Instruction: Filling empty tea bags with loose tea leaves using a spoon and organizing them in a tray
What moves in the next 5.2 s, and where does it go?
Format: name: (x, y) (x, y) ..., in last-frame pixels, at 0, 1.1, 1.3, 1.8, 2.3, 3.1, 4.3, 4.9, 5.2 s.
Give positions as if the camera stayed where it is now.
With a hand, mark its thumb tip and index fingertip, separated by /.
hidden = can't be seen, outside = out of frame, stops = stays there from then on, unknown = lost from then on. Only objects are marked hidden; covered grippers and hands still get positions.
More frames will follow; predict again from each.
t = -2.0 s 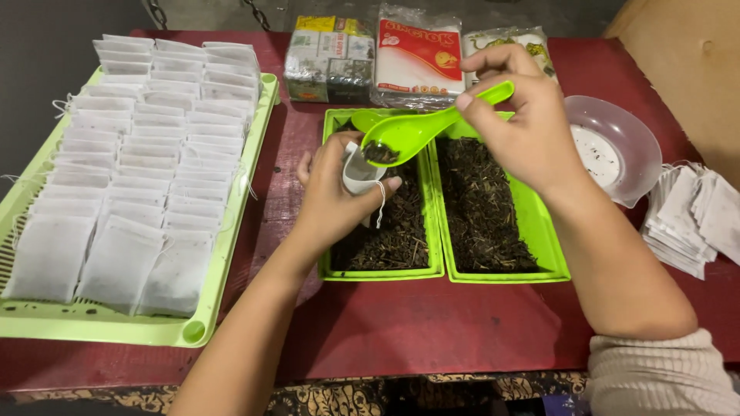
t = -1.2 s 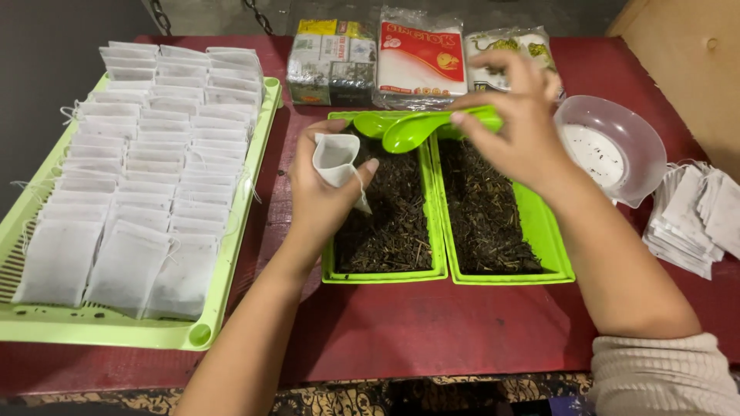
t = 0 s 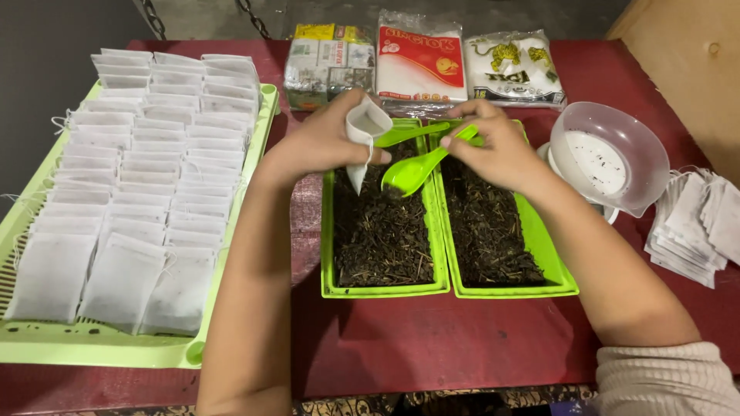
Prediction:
white drawstring tea bag: (363, 136) (378, 154) (376, 155) (357, 136) (360, 139) (365, 141) (341, 138) (350, 143) (364, 149)
green plastic spoon: (428, 162) (418, 116) (417, 122) (424, 137) (422, 168) (455, 117) (417, 163) (435, 152) (462, 114)
left hand: (386, 168)/(377, 116) (400, 175)/(414, 110) (400, 173)/(415, 115) (381, 146)/(384, 117) (383, 155)/(380, 118) (388, 156)/(394, 122) (357, 139)/(371, 111) (369, 149)/(370, 119) (385, 156)/(391, 129)
right hand: (449, 146)/(451, 146) (439, 116)/(445, 106) (434, 140)/(439, 122) (444, 137)/(444, 126) (439, 162)/(435, 158) (490, 96)/(484, 107) (438, 167)/(424, 154) (460, 127)/(460, 135) (495, 91)/(489, 94)

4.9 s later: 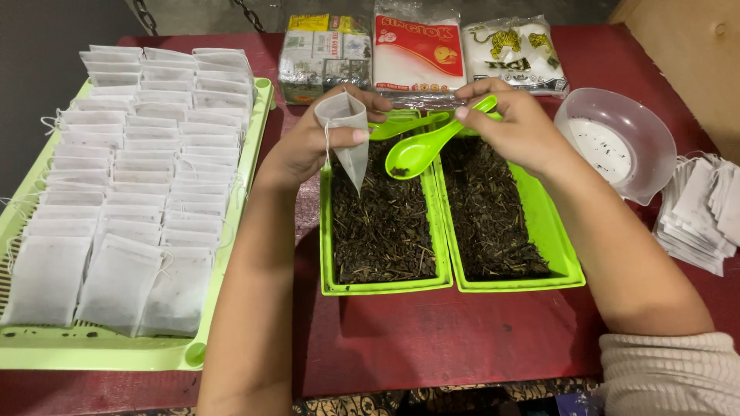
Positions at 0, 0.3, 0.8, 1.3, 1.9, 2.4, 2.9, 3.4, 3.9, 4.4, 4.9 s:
white drawstring tea bag: (347, 134) (361, 140) (382, 151) (354, 119) (455, 105) (435, 103) (433, 116) (440, 109) (415, 101) (414, 102) (319, 62)
green plastic spoon: (435, 141) (462, 99) (435, 110) (426, 151) (427, 169) stops
left hand: (366, 140)/(366, 109) (383, 147)/(389, 119) (408, 159)/(420, 122) (377, 112)/(381, 97) (454, 158)/(425, 97) (428, 148)/(427, 112) (430, 170)/(438, 121) (440, 137)/(432, 102) (424, 121)/(421, 96) (421, 136)/(409, 86) (342, 84)/(315, 64)
right hand: (460, 116)/(460, 124) (496, 77)/(490, 80) (454, 145)/(448, 112) (449, 121)/(437, 127) (443, 135)/(438, 102) (443, 135)/(443, 121) (439, 146)/(438, 112) (438, 132)/(454, 97) (444, 131)/(458, 130) (438, 131)/(443, 131) (464, 136)/(439, 107)

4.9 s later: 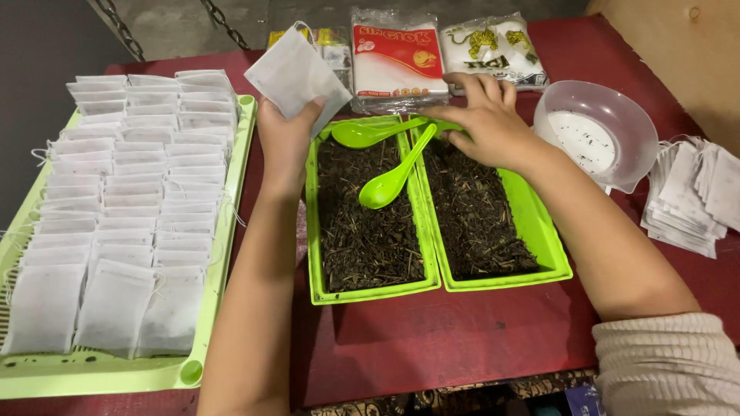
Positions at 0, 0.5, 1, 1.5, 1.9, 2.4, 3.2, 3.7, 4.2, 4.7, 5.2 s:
white drawstring tea bag: (297, 79) (319, 89) (332, 88) (350, 95) (343, 99) (348, 103) (350, 103) (375, 93) (404, 101) (406, 102) (409, 108)
green plastic spoon: (379, 132) (387, 136) (470, 122) (465, 144) (455, 145) stops
left hand: (322, 98)/(295, 81) (340, 107)/(319, 86) (347, 112)/(328, 86) (362, 121)/(350, 91) (356, 124)/(344, 97) (360, 126)/(349, 99) (362, 128)/(352, 97) (389, 127)/(368, 89) (414, 144)/(409, 118) (408, 158)/(405, 123) (415, 157)/(412, 129)
right hand: (446, 139)/(420, 113) (434, 129)/(430, 119) (517, 99)/(516, 94) (517, 131)/(507, 125) (465, 150)/(450, 110) (460, 146)/(451, 112) (462, 144)/(454, 112) (444, 123)/(437, 99) (421, 143)/(418, 127) (421, 150)/(419, 134) (422, 152)/(414, 133)

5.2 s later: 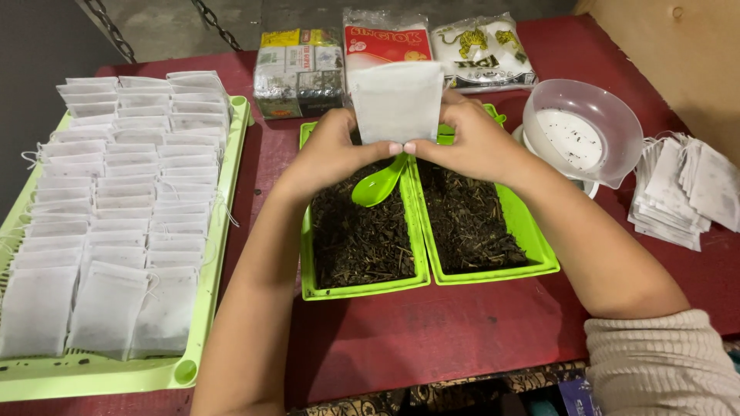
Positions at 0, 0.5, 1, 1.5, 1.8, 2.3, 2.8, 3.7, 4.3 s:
white drawstring tea bag: (397, 104) (391, 105) (390, 98) (397, 96) (412, 85) (522, 89) (585, 104) (598, 90) (577, 106)
left hand: (403, 153)/(401, 125) (399, 156)/(398, 118) (401, 146)/(403, 116) (401, 151)/(395, 112) (415, 142)/(409, 96) (461, 144)/(455, 140) (412, 146)/(412, 129) (390, 146)/(390, 127) (390, 148)/(390, 130)
right hand: (410, 148)/(402, 129) (409, 140)/(404, 120) (412, 146)/(403, 126) (411, 140)/(405, 127) (426, 131)/(420, 117) (528, 117)/(531, 100) (589, 123)/(592, 131) (601, 108)/(598, 117) (622, 100)/(629, 85)

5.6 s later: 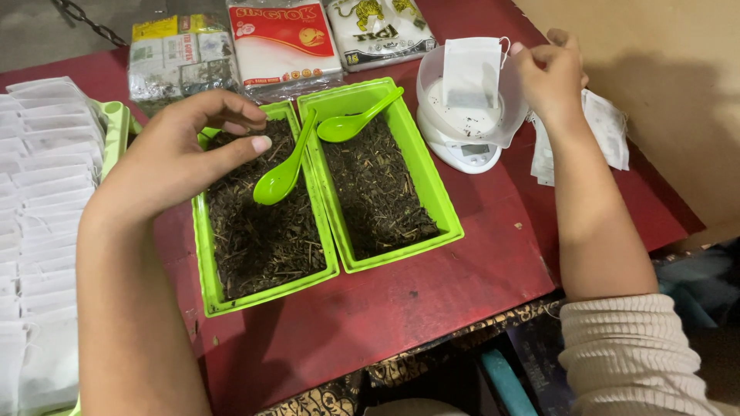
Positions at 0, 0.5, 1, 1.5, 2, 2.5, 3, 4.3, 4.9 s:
white drawstring tea bag: (471, 73) (471, 73) (471, 73) (473, 73) (469, 72) (393, 74) (159, 233) outside outside
left hand: (262, 145)/(260, 125) (264, 147)/(262, 127) (265, 147)/(263, 127) (266, 148)/(264, 128) (269, 148)/(264, 127) (286, 167)/(270, 106) (197, 237)/(194, 214) outside outside
right hand: (517, 47)/(518, 72) (520, 43)/(512, 62) (514, 47)/(519, 83) (498, 63)/(502, 78) (495, 71)/(501, 67) (422, 74)/(429, 73) (224, 223)/(228, 201) (121, 321)/(119, 311) (141, 305)/(135, 295)

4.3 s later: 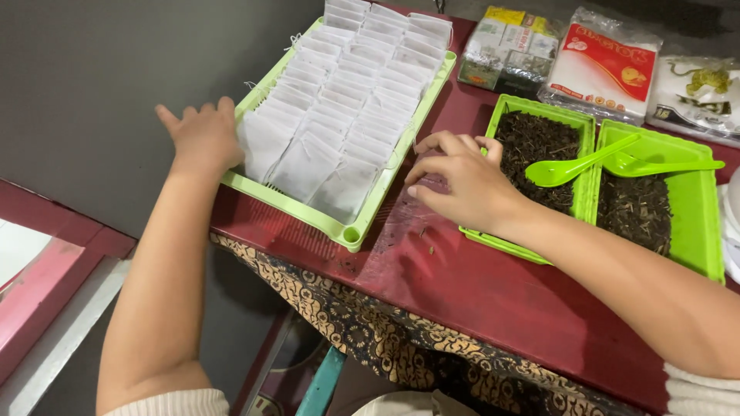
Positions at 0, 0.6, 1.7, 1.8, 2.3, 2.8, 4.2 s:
left hand: (232, 142)/(224, 116) (256, 171)/(236, 156) (464, 214)/(466, 141) (508, 224)/(506, 146) (631, 258)/(634, 170) (611, 241)/(609, 170) (588, 243)/(589, 179)
right hand: (415, 193)/(412, 186) (432, 192)/(429, 184) (507, 198)/(504, 164) (554, 197)/(554, 159) outside outside outside

